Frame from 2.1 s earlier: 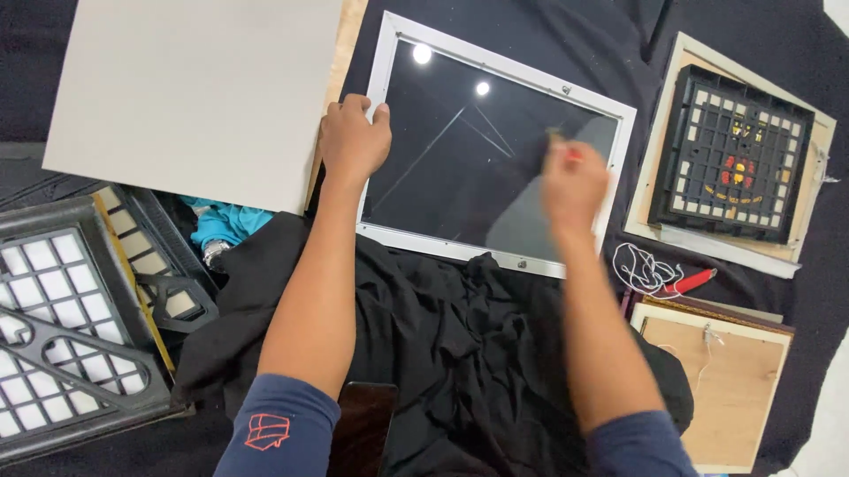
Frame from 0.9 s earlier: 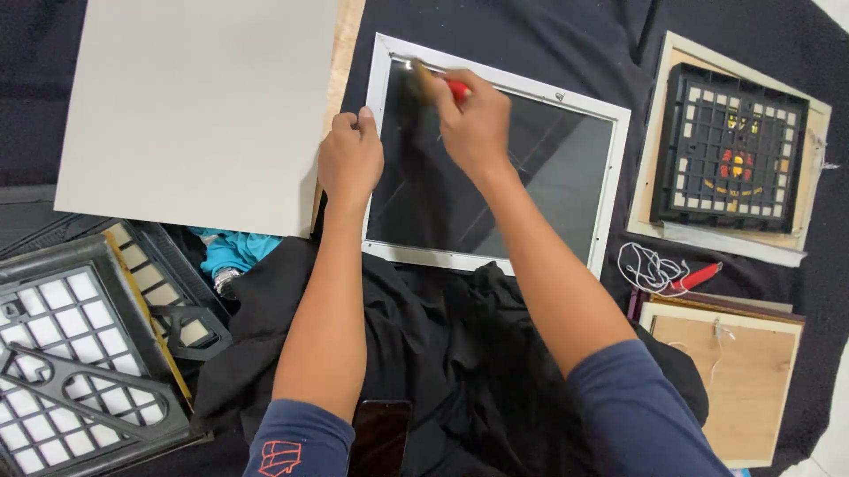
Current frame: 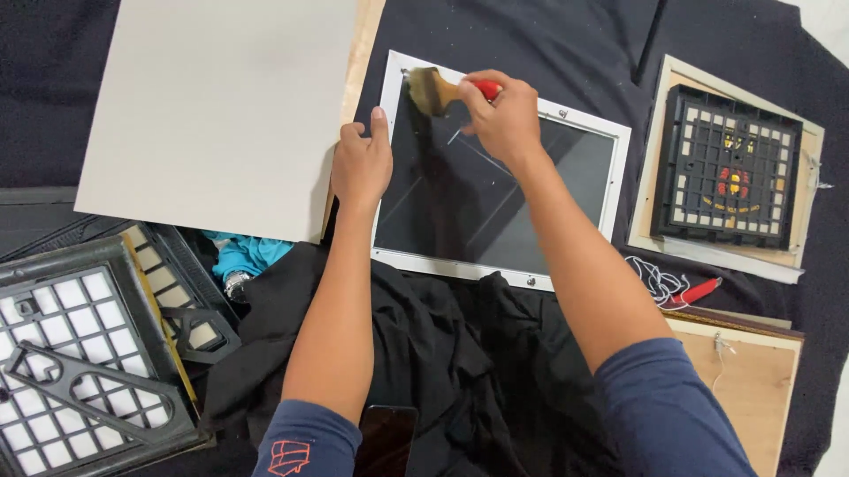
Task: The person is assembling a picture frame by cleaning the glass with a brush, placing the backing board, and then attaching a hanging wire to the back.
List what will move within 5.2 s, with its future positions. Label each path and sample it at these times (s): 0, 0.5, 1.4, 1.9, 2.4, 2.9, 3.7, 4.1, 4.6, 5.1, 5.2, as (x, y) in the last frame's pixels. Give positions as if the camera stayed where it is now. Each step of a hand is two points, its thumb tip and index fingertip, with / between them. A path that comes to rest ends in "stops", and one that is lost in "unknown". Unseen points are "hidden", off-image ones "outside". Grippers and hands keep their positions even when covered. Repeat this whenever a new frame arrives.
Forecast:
wooden paintbrush with red handle tip: (446, 91) (519, 89) (643, 164) (627, 265) (593, 276) (489, 270) (381, 246) (412, 71) (447, 88) (619, 157) (604, 169)
left hand: (376, 113)/(360, 134) (384, 116)/(360, 135) (382, 114)/(357, 128) (380, 125)/(360, 137) (380, 155)/(347, 147) (365, 152)/(350, 152) (342, 117)/(326, 113) (348, 116)/(328, 111) (358, 122)/(338, 114) stops
right hand: (473, 83)/(471, 84) (556, 67)/(549, 74) (663, 164)/(664, 163) (643, 259)/(646, 260) (620, 282)/(617, 282) (525, 270)/(522, 268) (399, 236)/(397, 237) (421, 80)/(419, 82) (485, 79)/(481, 76) (635, 168)/(633, 159) (615, 192)/(614, 179)

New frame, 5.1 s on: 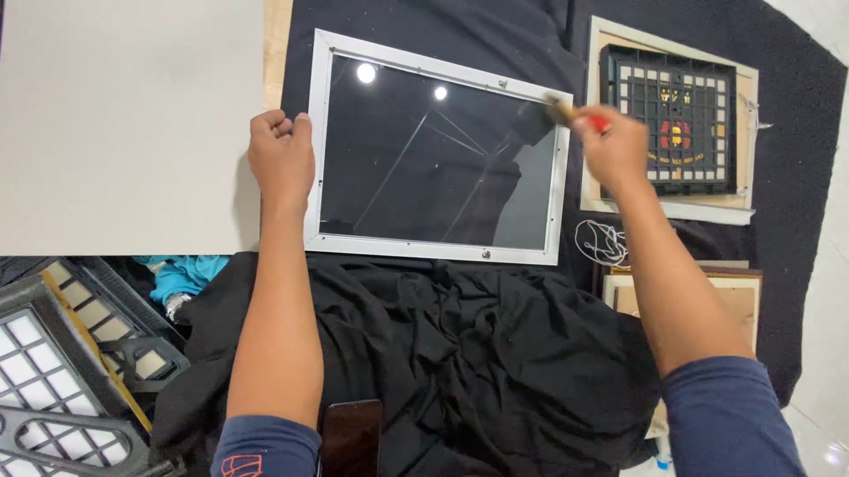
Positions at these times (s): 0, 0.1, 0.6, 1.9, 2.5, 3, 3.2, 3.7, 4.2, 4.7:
wooden paintbrush with red handle tip: (569, 115) (556, 129) (582, 207) (363, 79) (564, 120) (584, 181) (592, 202) (608, 250) stops
off-white paper sheet: (130, 109) (130, 109) (130, 109) (130, 109) (130, 109) (130, 109) (130, 109) (130, 75) (318, 26) (516, 201)
left hand: (299, 116)/(279, 115) (298, 116)/(279, 115) (294, 114)/(279, 114) (305, 109)/(291, 111) (305, 109)/(290, 111) (302, 125)/(277, 113) (275, 142)/(220, 107) (242, 167)/(232, 153) (313, 172)/(323, 141) (424, 225)/(438, 223)
right hand: (586, 124)/(583, 114) (571, 150)/(567, 137) (594, 189)/(594, 186) (386, 75)/(385, 74) (581, 121)/(579, 118) (606, 214)/(600, 208) (590, 235)/(576, 232) (555, 260)/(573, 246) (564, 223)/(569, 217) (632, 193)/(597, 180)

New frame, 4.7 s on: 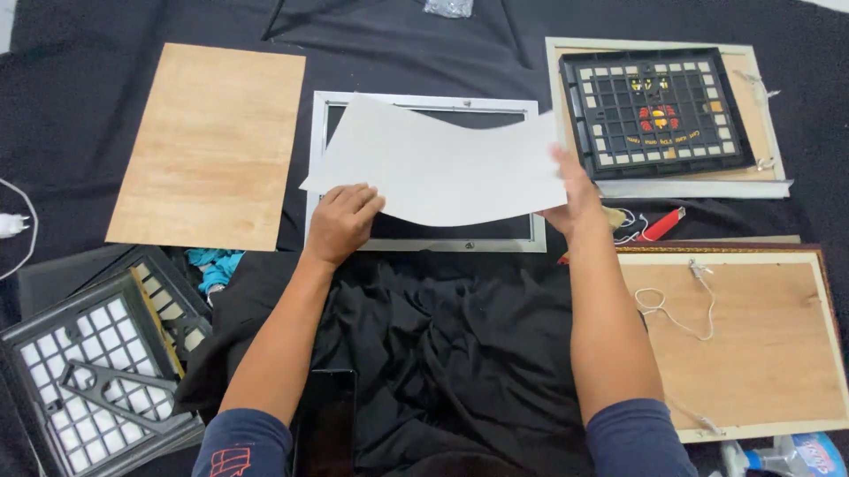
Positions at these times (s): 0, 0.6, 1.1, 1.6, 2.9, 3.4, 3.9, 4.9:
off-white paper sheet: (438, 167) (421, 165) (414, 160) (411, 151) stops
plywood backing board: (212, 143) (212, 143) (212, 143) (212, 143) (195, 128) (189, 125) (181, 114) (400, 155)
left hand: (372, 199)/(382, 196) (365, 225)/(377, 225) (359, 216)/(336, 183) (353, 215)/(316, 187) (236, 185)/(206, 217) (185, 186)/(190, 206) (169, 194)/(169, 200) (282, 174)/(288, 175)
right hand: (553, 145)/(542, 152) (528, 200)/(529, 193) (515, 215)/(542, 192) (515, 218)/(541, 195) (504, 203)/(536, 191) (504, 206)/(538, 191) (506, 211)/(539, 196) (529, 161)/(527, 170)

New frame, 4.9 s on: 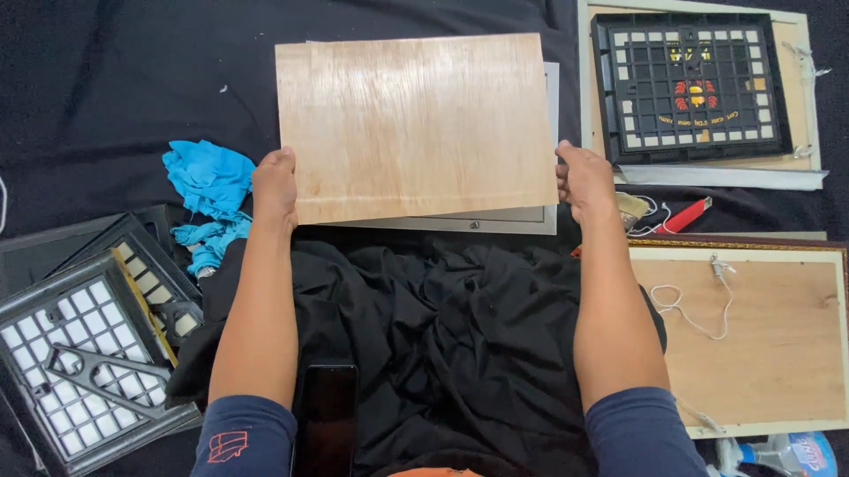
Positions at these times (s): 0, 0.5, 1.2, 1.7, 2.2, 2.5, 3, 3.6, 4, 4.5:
plywood backing board: (417, 129) (433, 88) (432, 150) (432, 147) (431, 147) (432, 144) (432, 137) stops
left hand: (286, 147)/(292, 147) (307, 162)/(297, 127) (322, 170)/(309, 146) (328, 168)/(308, 147) (327, 170)/(308, 150) (314, 168)/(300, 149) (300, 170)/(295, 156) (307, 173)/(302, 164) (306, 175)/(306, 167) (315, 183)/(313, 166)
right hand: (563, 143)/(559, 151) (568, 142)/(576, 136) (542, 191)/(553, 187) (541, 187)/(557, 176) (537, 187)/(552, 176) (541, 190)/(551, 176) (534, 193)/(550, 175) (542, 191)/(559, 176) (525, 202)/(550, 178) (516, 203)/(558, 177)

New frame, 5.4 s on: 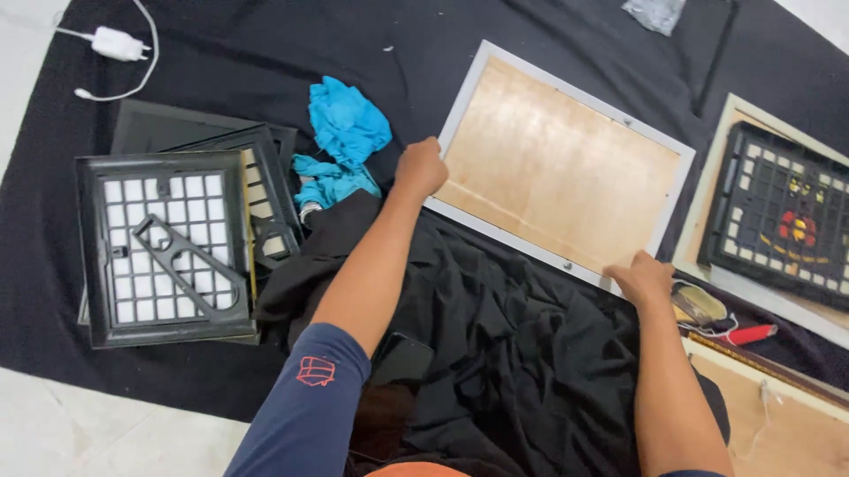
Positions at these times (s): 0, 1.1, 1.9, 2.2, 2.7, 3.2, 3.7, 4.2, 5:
right hand: (607, 267)/(636, 260) (609, 265)/(633, 266) (442, 217)/(482, 176) (433, 206)/(469, 170) (436, 207)/(468, 174) (437, 207)/(469, 173) (432, 208)/(465, 175) (454, 197)/(468, 178) (447, 209)/(451, 182)

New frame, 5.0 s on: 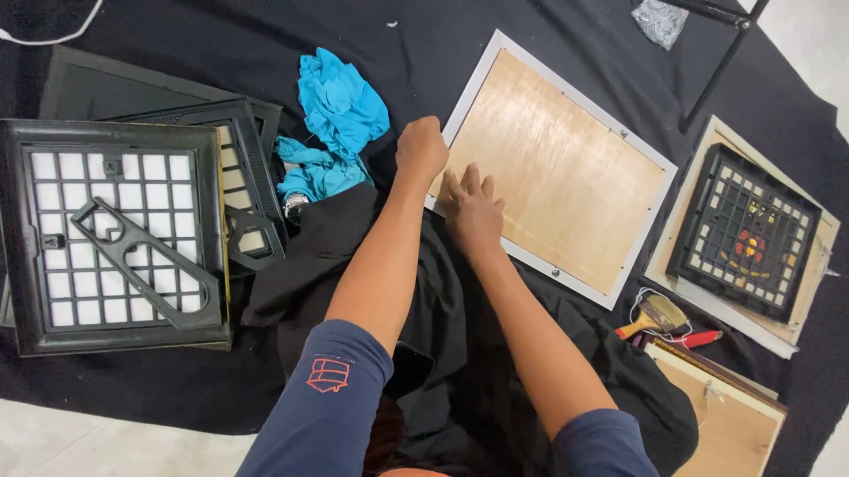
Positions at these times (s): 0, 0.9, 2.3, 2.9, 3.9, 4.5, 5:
plywood backing board: (548, 171) (547, 169) (579, 215) stops
white hanging string: (670, 321) (670, 321) (670, 321) (670, 321) (671, 347) (713, 343) (615, 253)
left hand: (433, 137)/(434, 138) (438, 145)/(435, 140) (459, 165)/(439, 151) (522, 231)/(512, 181) (530, 221)/(511, 183) (617, 287)/(624, 248) (539, 204)/(529, 205)
right hand: (444, 205)/(450, 176) (472, 190)/(451, 157) (603, 285)/(624, 282) (588, 285)/(612, 262) (634, 311)/(639, 312) (659, 290)/(669, 262) (682, 286)/(680, 274)

